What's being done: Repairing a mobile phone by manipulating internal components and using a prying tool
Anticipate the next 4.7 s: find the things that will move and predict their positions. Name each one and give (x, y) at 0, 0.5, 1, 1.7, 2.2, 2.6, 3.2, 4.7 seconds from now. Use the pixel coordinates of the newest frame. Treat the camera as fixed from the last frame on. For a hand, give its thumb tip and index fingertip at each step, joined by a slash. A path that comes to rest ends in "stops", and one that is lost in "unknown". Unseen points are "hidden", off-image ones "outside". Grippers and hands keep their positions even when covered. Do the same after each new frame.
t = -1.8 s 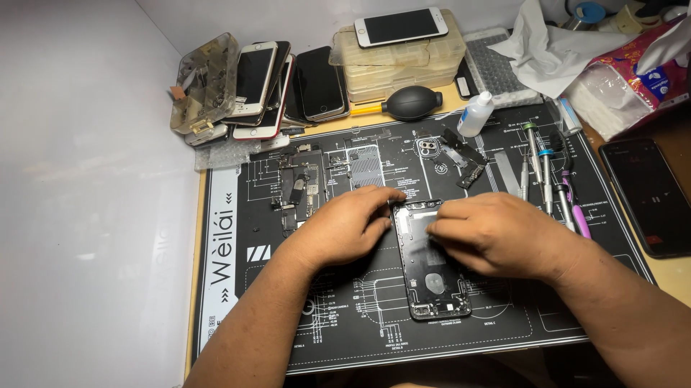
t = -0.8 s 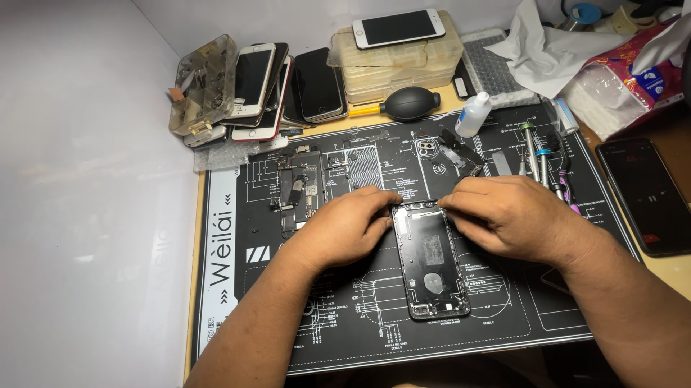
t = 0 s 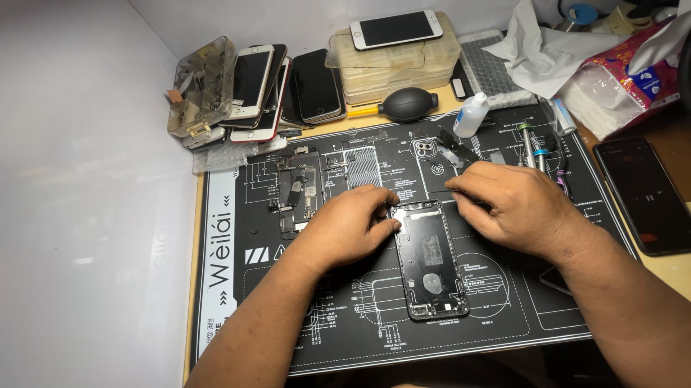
open black phone housing: (430, 260) (429, 260) (418, 259) (420, 264) (429, 245) (422, 242) (428, 233) (429, 237)
black tweezers: (446, 191) (442, 198) (449, 189) (452, 186) (468, 168) (470, 197) (461, 206) (469, 193)
left hand: (396, 224)/(395, 205) (401, 220)/(393, 206) (378, 225)/(397, 189) (405, 304)/(427, 215) (429, 286)/(398, 220) (393, 276)/(390, 214) (404, 261)/(394, 217) (401, 267)/(400, 186)
right hand: (458, 196)/(448, 184) (453, 204)/(442, 192) (458, 193)/(450, 180) (460, 191)/(452, 179) (474, 170)/(465, 166) (466, 205)/(466, 200) (460, 213)/(453, 204) (466, 198)/(455, 189)

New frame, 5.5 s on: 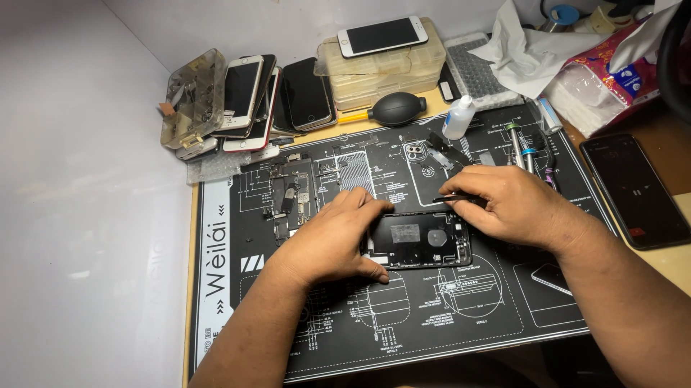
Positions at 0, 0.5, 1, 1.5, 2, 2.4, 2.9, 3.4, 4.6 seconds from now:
open black phone housing: (415, 240) (413, 237) (410, 225) (409, 226) (367, 234) (389, 246) (404, 256) (402, 272) (407, 261)
black tweezers: (457, 198) (467, 201) (477, 199) (477, 199) (475, 182) (511, 148) (524, 123) (491, 154) (485, 146)
silver screwdriver with red cap: hidden hidden hidden hidden hidden (514, 196) (514, 196) (514, 196) (431, 266)
left hand: (387, 285)/(392, 208) (385, 283)/(371, 233) (369, 242)/(372, 221) (366, 240)/(374, 220) (342, 186)/(357, 164) (339, 218)/(351, 188) (368, 247)/(373, 234) (363, 268)/(364, 256) (386, 238)/(393, 225)
right hand: (452, 204)/(442, 192) (451, 211)/(444, 206) (452, 207)/(445, 200) (454, 207)/(446, 199) (459, 196)/(449, 179) (496, 145)/(494, 138) (515, 142)/(537, 126) (495, 130)/(510, 124) (433, 268)/(430, 251)

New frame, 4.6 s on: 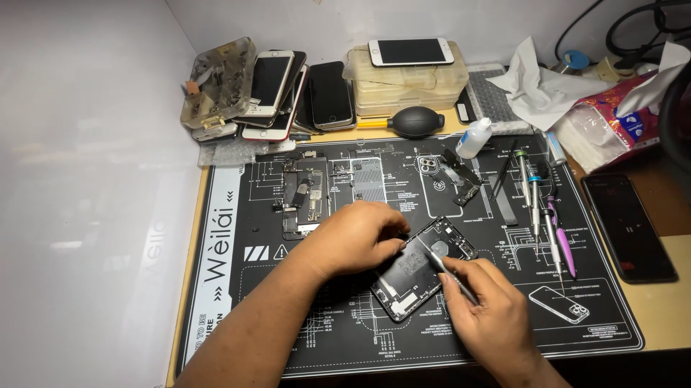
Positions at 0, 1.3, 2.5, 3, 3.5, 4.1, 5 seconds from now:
silver screwdriver with red cap: (449, 274) (439, 267) (444, 270) (448, 272) (431, 212) (412, 211) (434, 277)
left hand: (400, 244)/(406, 233) (399, 245)/(408, 240) (399, 246)/(408, 239) (400, 247)/(407, 237) (357, 182)/(366, 176) (361, 200)/(371, 197) (381, 252)/(394, 242)
right hand: (444, 278)/(442, 262) (434, 273)/(440, 271) (433, 275)/(443, 265) (441, 275)/(448, 277) (424, 213)/(431, 209) (409, 214)/(416, 210) (437, 284)/(431, 273)

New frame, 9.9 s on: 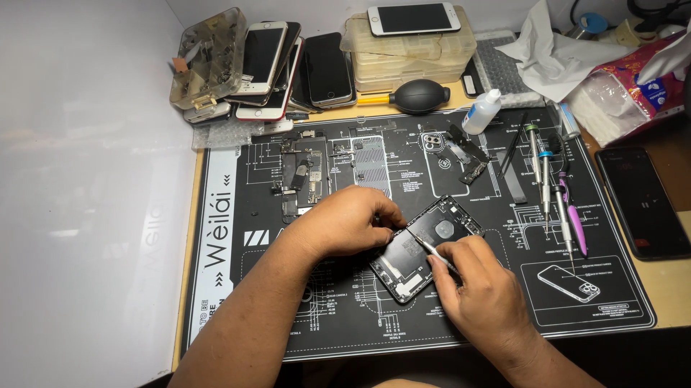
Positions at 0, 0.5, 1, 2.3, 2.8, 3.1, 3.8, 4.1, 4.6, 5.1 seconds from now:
silver screwdriver with red cap: (436, 254) (435, 253) (437, 254) (451, 247) (457, 247) (455, 248) (470, 242) stops
left hand: (380, 234)/(405, 228) (380, 235)/(405, 227) (381, 234)/(404, 228) (406, 218)/(406, 213) (382, 179)/(378, 178) (382, 183)/(380, 182) (419, 248)/(422, 236) (419, 238)/(400, 230) (400, 251)/(407, 238) (388, 190)/(382, 192)
right hand: (434, 261)/(441, 253) (434, 261)/(440, 256) (432, 262)/(439, 255) (445, 250)/(451, 244) (451, 248)/(457, 246) (448, 251)/(454, 245) (461, 242)/(469, 241) stops

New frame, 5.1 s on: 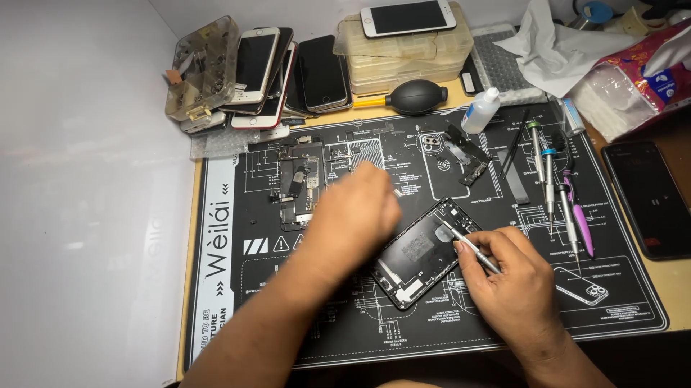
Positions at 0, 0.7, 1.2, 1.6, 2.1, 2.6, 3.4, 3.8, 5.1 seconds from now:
silver screwdriver with red cap: (470, 247) (469, 251) (443, 261) (430, 259) (430, 258) (424, 254) (431, 256) (435, 261) (437, 209)
left hand: (386, 194)/(380, 195) (378, 174)/(371, 168) (389, 228)/(393, 218) (384, 244)/(401, 230) (382, 245)/(402, 231) (381, 242)/(400, 233) (383, 245)/(401, 233) (381, 244)/(401, 233) (356, 169)/(373, 156)
right hand: (461, 245)/(467, 245) (458, 249)/(464, 246) (444, 269)/(443, 255) (436, 269)/(432, 255) (436, 267)/(432, 255) (432, 269)/(428, 252) (428, 268)/(438, 255) (428, 268)/(438, 258) (441, 220)/(449, 213)

